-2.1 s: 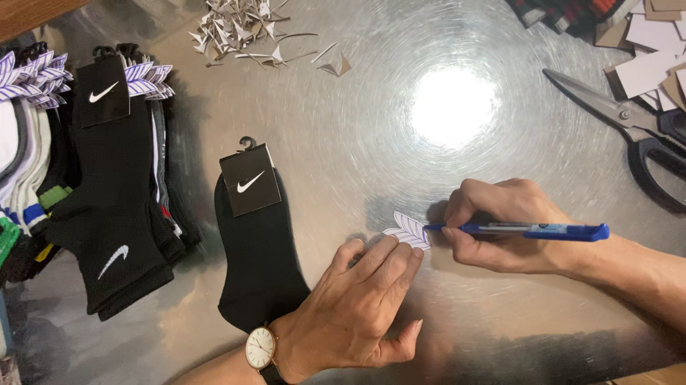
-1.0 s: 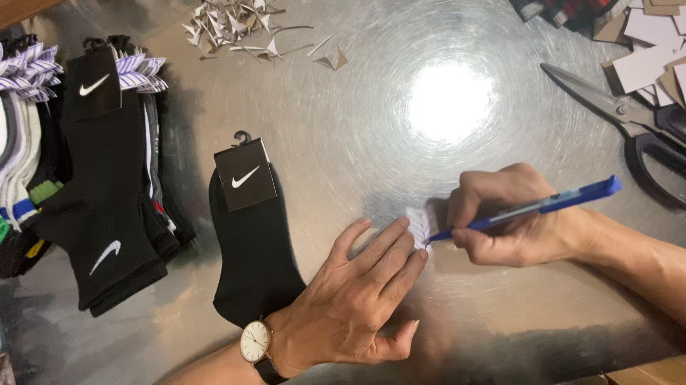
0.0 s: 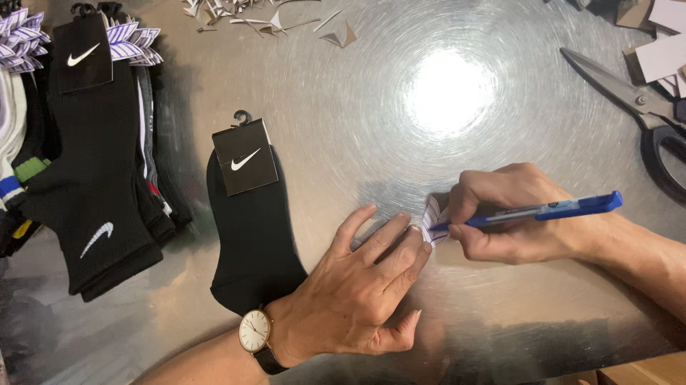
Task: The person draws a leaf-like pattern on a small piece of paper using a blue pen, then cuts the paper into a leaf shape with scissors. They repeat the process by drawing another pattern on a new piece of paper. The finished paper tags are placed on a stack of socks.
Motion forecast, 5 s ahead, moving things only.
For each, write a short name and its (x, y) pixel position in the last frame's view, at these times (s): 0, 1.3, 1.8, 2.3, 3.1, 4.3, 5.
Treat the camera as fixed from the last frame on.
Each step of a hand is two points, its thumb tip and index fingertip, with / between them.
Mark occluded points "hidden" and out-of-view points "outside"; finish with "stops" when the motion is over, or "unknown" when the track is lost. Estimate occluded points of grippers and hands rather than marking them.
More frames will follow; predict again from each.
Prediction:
blue ballpoint pen: (525, 214) (544, 198) (521, 220) (519, 218) (518, 229) (532, 207) (519, 214)
leaf-shaped paper tag with blue lines: (432, 221) (434, 223) (412, 223) (411, 223) (408, 222) (418, 225) (429, 225)

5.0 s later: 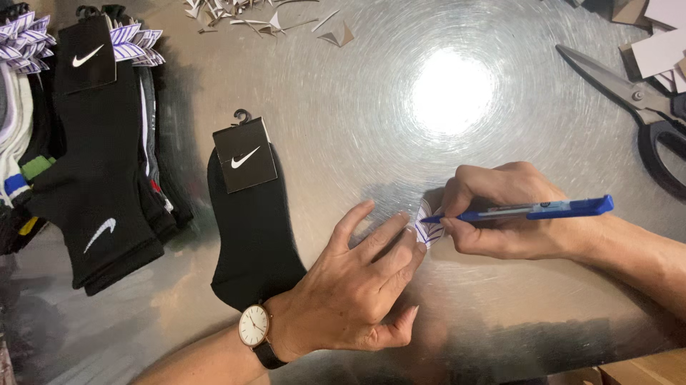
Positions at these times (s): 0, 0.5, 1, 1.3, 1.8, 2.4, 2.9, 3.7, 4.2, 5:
blue ballpoint pen: (517, 212) (518, 213) (515, 211) (514, 212) (520, 223) (525, 214) (521, 212) (517, 218) (517, 231) (516, 224)
leaf-shaped paper tag with blue lines: (428, 222) (426, 224) (425, 224) (426, 223) (427, 223) (427, 221) (418, 222) (412, 221) stops
right hand: (448, 234)/(462, 222) (448, 233)/(462, 222) (449, 233)/(463, 222) (448, 232)/(463, 222) (453, 247)/(467, 236) (455, 235)/(468, 229) (451, 231)/(463, 219) (444, 237)/(461, 222) (445, 234)/(461, 223) (448, 241)/(463, 229)

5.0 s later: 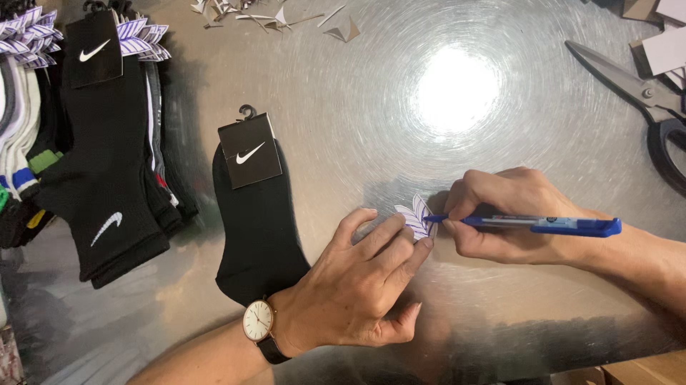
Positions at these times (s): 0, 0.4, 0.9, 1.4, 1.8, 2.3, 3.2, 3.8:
leaf-shaped paper tag with blue lines: (417, 219) (428, 219) (431, 220) (429, 221) (429, 222) (428, 222) stops
right hand: (452, 239)/(468, 228) (459, 230)/(475, 220) (452, 231)/(467, 219) (451, 229)/(463, 218) (451, 228)/(463, 217) (451, 227)/(460, 216) (450, 235)/(467, 223) (447, 229)/(467, 219)

